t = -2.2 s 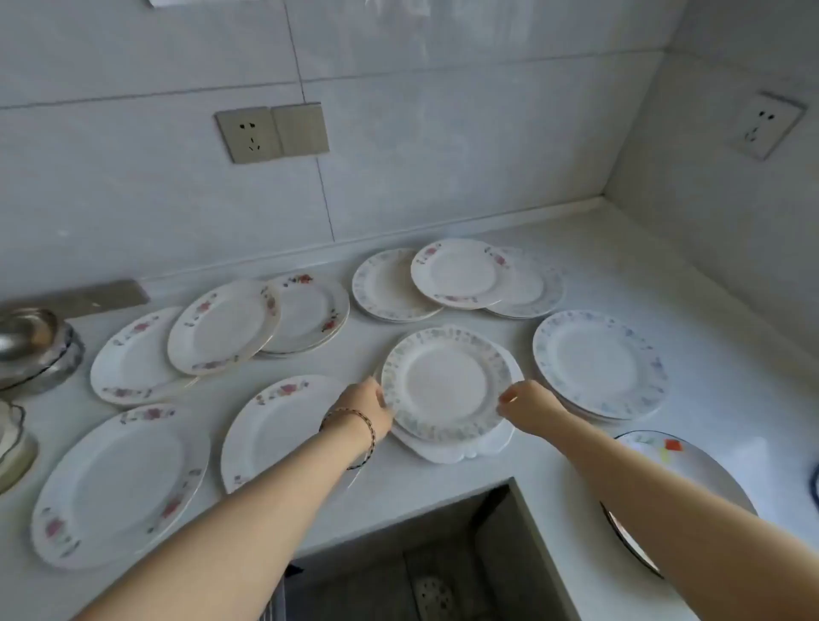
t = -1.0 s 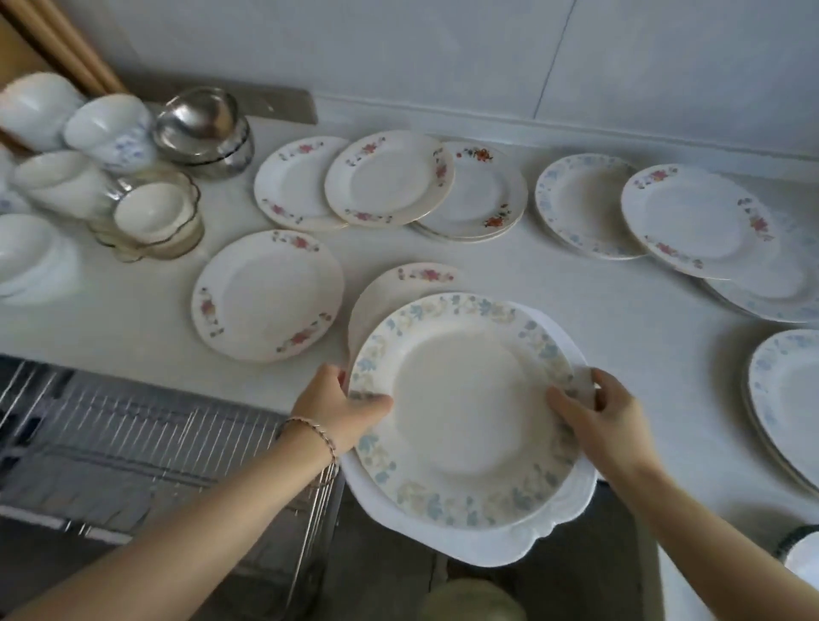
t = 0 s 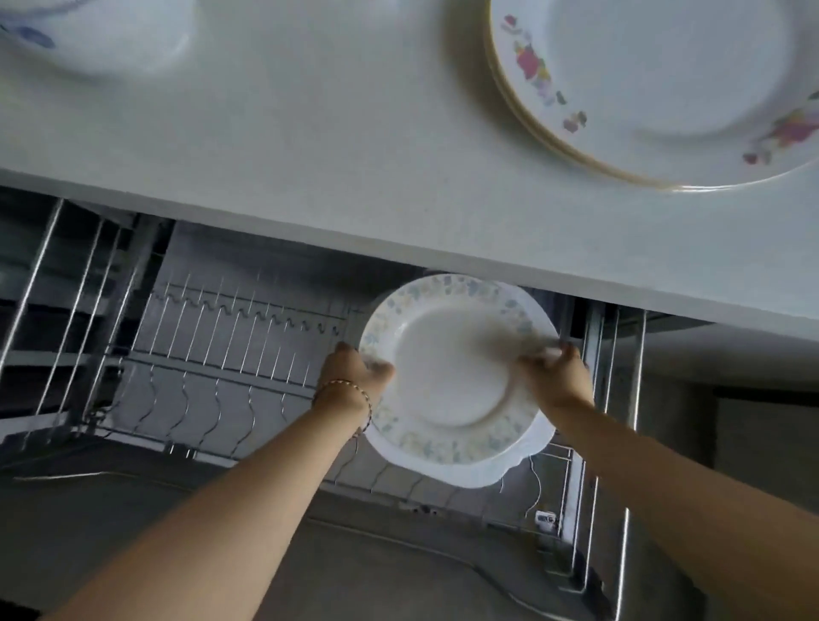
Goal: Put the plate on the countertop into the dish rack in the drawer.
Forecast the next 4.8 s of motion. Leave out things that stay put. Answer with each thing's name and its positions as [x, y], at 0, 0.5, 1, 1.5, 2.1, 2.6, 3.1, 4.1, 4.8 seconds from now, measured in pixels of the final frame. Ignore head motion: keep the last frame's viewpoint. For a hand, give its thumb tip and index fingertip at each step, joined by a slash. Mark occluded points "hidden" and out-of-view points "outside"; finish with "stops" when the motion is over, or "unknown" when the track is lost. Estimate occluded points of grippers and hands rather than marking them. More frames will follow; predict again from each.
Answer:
blue-green floral plate stacked on a white scalloped dish: [457, 371] [484, 346] [536, 348] [536, 348] [536, 348] [536, 348] hidden hidden hidden
stack of gold-rimmed pink-flower plates: [665, 51] [665, 51] [665, 51] [665, 51] [654, 95] [457, 488] [494, 355] [498, 376] [498, 376]
left hand: [386, 364]/[360, 364] [420, 347]/[403, 340] [432, 376]/[431, 363] [596, 75]/[508, 46] [512, 125]/[514, 60] [327, 502]/[342, 439] [424, 355]/[411, 340] [434, 372]/[431, 336] outside
right hand: [534, 362]/[553, 339] [545, 365]/[563, 361] [544, 406]/[540, 381] outside outside [588, 503]/[588, 439] [581, 382]/[593, 343] [571, 378]/[548, 347] outside

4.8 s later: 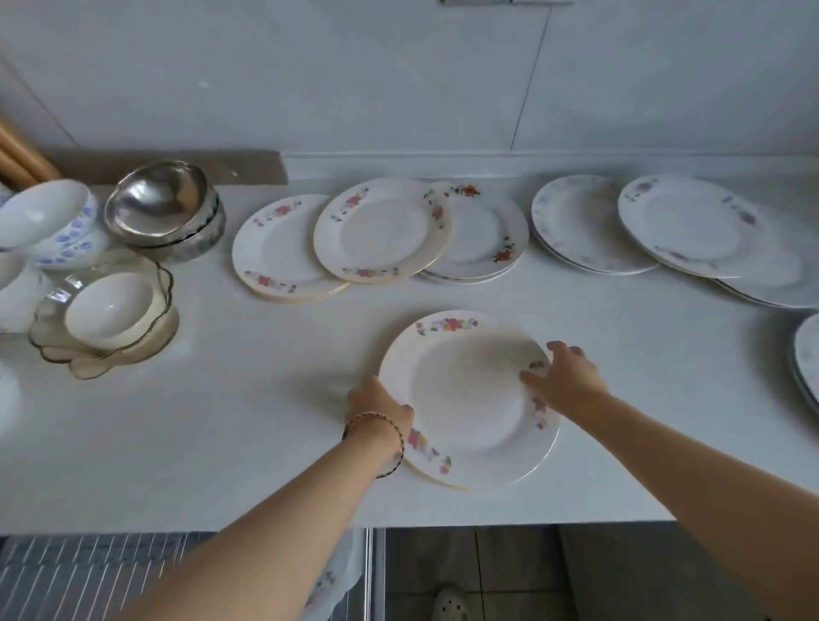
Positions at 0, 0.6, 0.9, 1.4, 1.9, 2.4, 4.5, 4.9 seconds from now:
stack of gold-rimmed pink-flower plates: [470, 398] [433, 431] [256, 575] outside [298, 551] [297, 549] hidden [237, 580]
gold-rimmed pink-flower plate: [383, 229] [383, 229] [383, 229] [383, 229] hidden hidden [376, 237] [227, 441]
left hand: [401, 407]/[384, 391] [336, 452]/[335, 420] outside/[99, 551] outside [218, 562]/[212, 549] [231, 591]/[227, 568] [328, 284]/[320, 274] [154, 523]/[130, 501]
right hand: [524, 374]/[543, 352] [483, 401]/[491, 391] [299, 563]/[321, 531] outside/[288, 610] [337, 547]/[347, 522] [334, 562]/[342, 564] [422, 222]/[438, 216] [287, 419]/[310, 404]

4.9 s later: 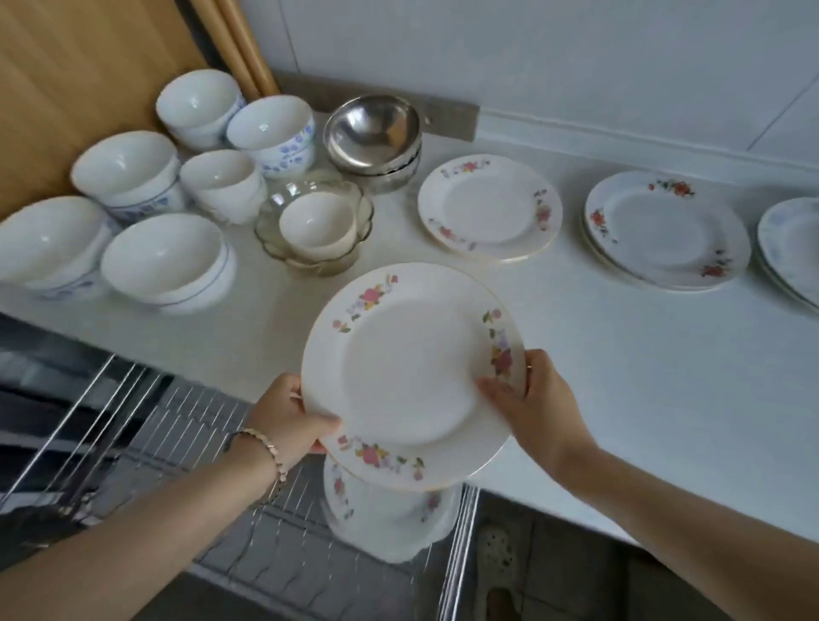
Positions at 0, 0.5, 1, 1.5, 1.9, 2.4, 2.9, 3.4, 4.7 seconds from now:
gold-rimmed pink-flower plate: [413, 375] [275, 569] [379, 499] [382, 487] [387, 496] hidden hidden hidden hidden
stack of gold-rimmed pink-flower plates: [489, 206] [489, 206] [489, 206] [489, 206] [489, 206] [489, 206] [489, 210] [501, 253] [369, 500]
left hand: [337, 425]/[324, 399] [191, 607]/[201, 578] [317, 507]/[313, 483] [331, 500]/[327, 465] [366, 501]/[376, 510] [469, 283]/[482, 280] [459, 245]/[432, 245] [480, 310]/[472, 293] [315, 529]/[303, 511]
right hand: [481, 374]/[503, 367] [319, 588]/[352, 570] [419, 532]/[438, 519] [431, 528]/[447, 497] [406, 551]/[411, 528] [554, 293]/[536, 288] [543, 209]/[548, 192] [562, 245]/[558, 232] [398, 542]/[421, 511]

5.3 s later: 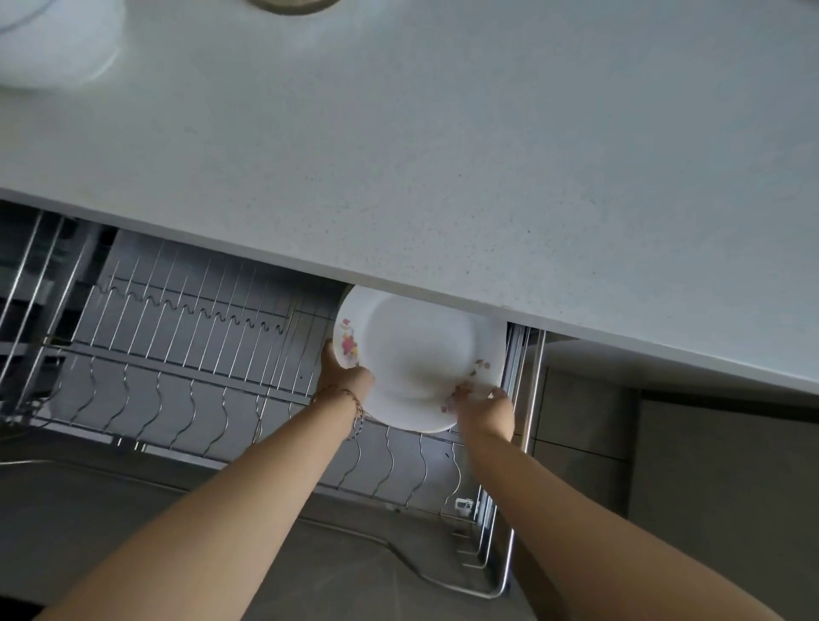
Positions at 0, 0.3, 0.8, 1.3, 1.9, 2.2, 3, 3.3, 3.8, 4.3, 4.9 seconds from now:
stack of gold-rimmed pink-flower plates: [418, 352] [421, 353] [473, 357] [473, 357] [473, 357] [473, 357] [473, 357] [473, 357] hidden hidden hidden
stack of orange-flower plates: outside outside outside outside outside [802, 29] [323, 472] [398, 387] [420, 358] [422, 353] [431, 337]
left hand: [364, 378]/[343, 342] [371, 390]/[348, 370] [581, 162]/[596, 173] outside outside [761, 156]/[655, 56] [242, 585]/[239, 538] [337, 451]/[333, 404] [360, 401]/[343, 359] [366, 376]/[362, 360] outside
right hand: [460, 402]/[464, 394] [464, 407]/[466, 404] [768, 229]/[716, 211] outside outside outside [399, 534]/[417, 492] [447, 445]/[458, 427] [460, 412]/[474, 400] [458, 410]/[475, 389] outside

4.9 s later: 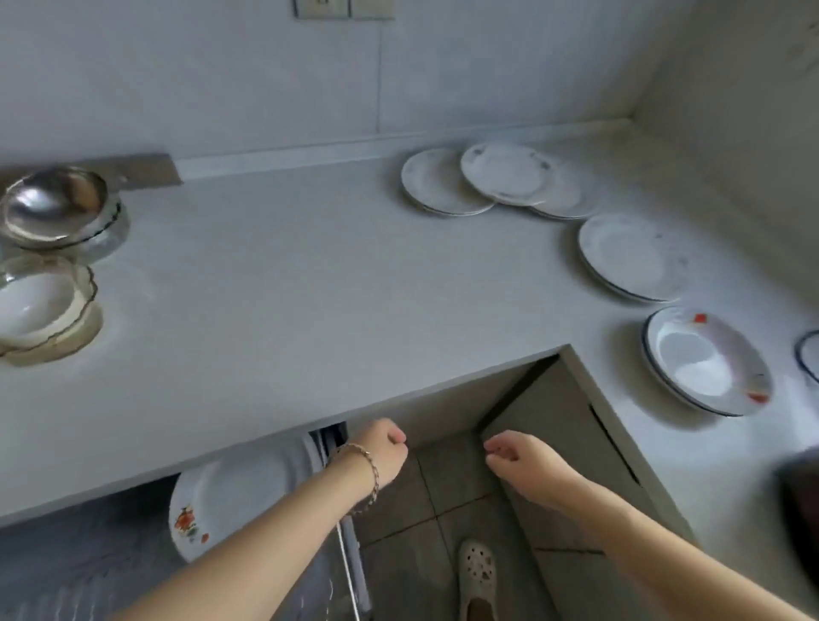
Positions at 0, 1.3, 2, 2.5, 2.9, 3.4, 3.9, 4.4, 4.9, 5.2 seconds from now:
stack of black-rimmed tulip plates: [706, 360] [628, 317] [207, 590] [228, 514] [239, 497] stops
left hand: [397, 446]/[408, 440] [557, 342]/[541, 325] outside/[150, 602] [172, 540]/[181, 523] [186, 519]/[192, 510] [207, 556]/[204, 534] [357, 364]/[371, 361] [543, 259]/[550, 256] [607, 274]/[598, 256] [577, 279]/[571, 257]
right hand: [487, 458]/[482, 446] [638, 311]/[637, 305] [306, 538]/[298, 501] [301, 497]/[292, 472] [305, 491]/[307, 475] [303, 505]/[303, 495] [430, 366]/[424, 364] [638, 236]/[631, 233] [664, 260]/[675, 257] [644, 264]/[656, 259]

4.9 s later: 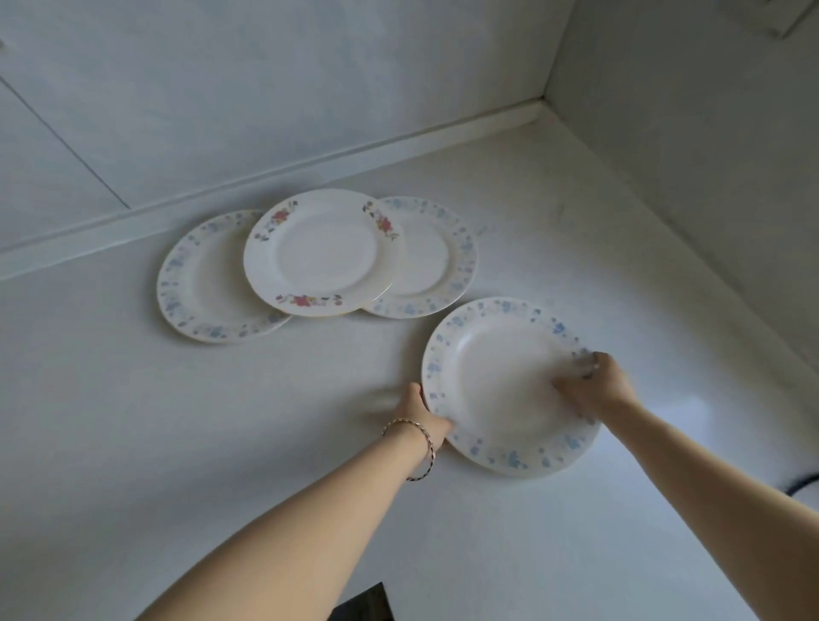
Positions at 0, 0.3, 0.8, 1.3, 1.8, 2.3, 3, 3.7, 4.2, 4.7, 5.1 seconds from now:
stack of blue-flower plates: [512, 385] [460, 421] outside outside outside outside outside outside outside hidden hidden
left hand: [458, 426]/[438, 402] [390, 468]/[373, 437] outside outside outside outside outside outside outside [82, 564]/[64, 596] [231, 275]/[218, 255]
right hand: [555, 381]/[579, 362] [509, 414]/[539, 385] outside/[217, 591] outside outside outside outside outside outside [320, 571]/[335, 522] [354, 274]/[379, 252]

